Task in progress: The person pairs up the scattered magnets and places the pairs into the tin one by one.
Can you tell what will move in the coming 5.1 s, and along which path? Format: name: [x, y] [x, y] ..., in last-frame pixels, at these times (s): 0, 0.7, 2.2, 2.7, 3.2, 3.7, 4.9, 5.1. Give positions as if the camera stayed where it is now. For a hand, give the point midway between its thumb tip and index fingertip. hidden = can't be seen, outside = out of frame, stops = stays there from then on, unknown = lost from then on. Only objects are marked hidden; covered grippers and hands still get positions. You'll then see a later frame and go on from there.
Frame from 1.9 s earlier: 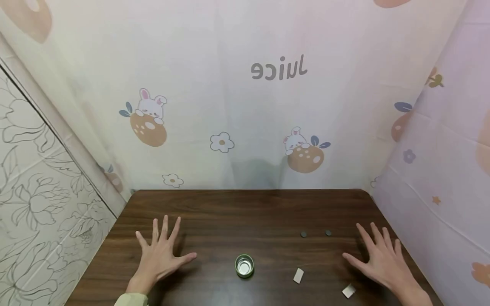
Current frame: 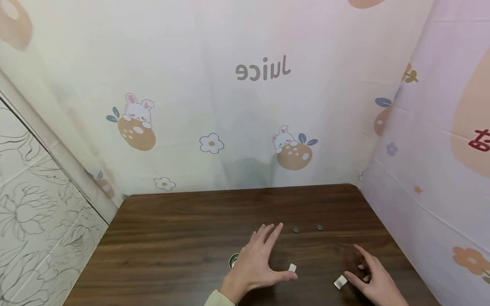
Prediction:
rectangular silver magnet: [341, 281] [341, 281] [339, 281] [339, 275] [336, 265] [334, 263] stops
left hand: [297, 249] [306, 252] [301, 259] [300, 259] [295, 260] [298, 266] [301, 272] [301, 271]
right hand: [358, 260] [351, 276] [347, 284] [347, 279] [343, 271] [343, 269] stops

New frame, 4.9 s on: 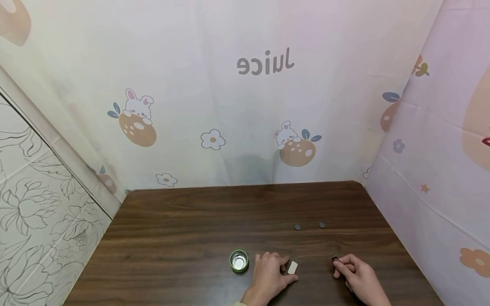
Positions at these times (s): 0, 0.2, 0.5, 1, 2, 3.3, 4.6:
rectangular silver magnet: [335, 260] [335, 260] [335, 260] [333, 259] [331, 261] [326, 262] [317, 262]
right hand: [344, 266] [344, 267] [343, 267] [341, 266] [339, 267] [333, 265] [324, 265]

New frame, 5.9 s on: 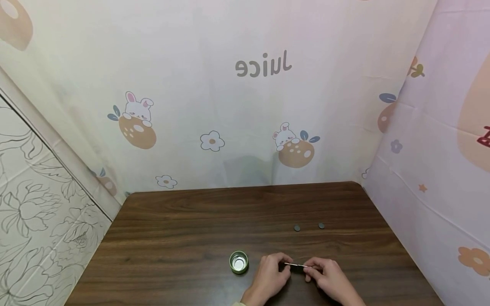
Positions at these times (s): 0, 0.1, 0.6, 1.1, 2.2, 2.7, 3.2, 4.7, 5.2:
right hand: [311, 271] [311, 272] [313, 271] [310, 269] [309, 271] [307, 273] [303, 273] stops

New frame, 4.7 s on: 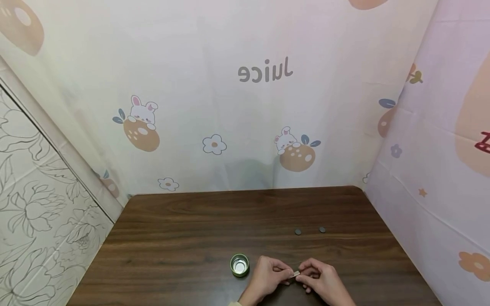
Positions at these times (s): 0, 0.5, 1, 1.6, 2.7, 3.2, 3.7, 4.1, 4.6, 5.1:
rectangular silver magnet: [296, 275] [295, 274] [294, 268] [286, 255] [266, 243] [260, 247] [254, 252] [249, 256] [247, 258] [245, 262]
rectangular silver magnet: [294, 274] [294, 273] [294, 266] [286, 254] [266, 242] [260, 246] [254, 250] [249, 254] [247, 256] [245, 261]
left hand: [302, 275] [301, 270] [297, 258] [268, 245] [243, 252] [243, 259] [246, 262] [249, 265] stops
right hand: [304, 277] [302, 278] [303, 274] [296, 260] [274, 246] [270, 250] [264, 254] [260, 259] [257, 260] [256, 265]

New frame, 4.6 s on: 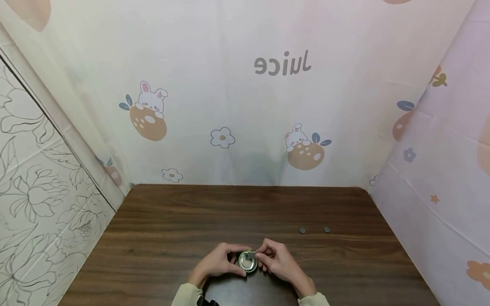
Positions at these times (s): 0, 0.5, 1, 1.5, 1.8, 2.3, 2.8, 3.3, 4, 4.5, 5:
left hand: [257, 264] [256, 263] [256, 263] [256, 262] [255, 262] [256, 261] [255, 255] [261, 235] [285, 214] [300, 212] [311, 216]
right hand: [263, 258] [261, 263] [259, 266] [259, 268] [259, 268] [278, 246] [311, 229] [341, 222] [340, 226] [335, 230] [335, 232]

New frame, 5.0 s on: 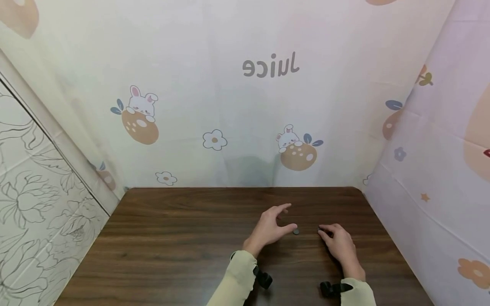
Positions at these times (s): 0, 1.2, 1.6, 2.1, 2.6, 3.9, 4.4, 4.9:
round dark grey magnet: [321, 229] [323, 231] [320, 232] [319, 232] [318, 229] [301, 230] stops
left hand: [302, 216] [306, 231] stops
right hand: [329, 232] [332, 229] [330, 231] [329, 231] [327, 231] [310, 234] stops

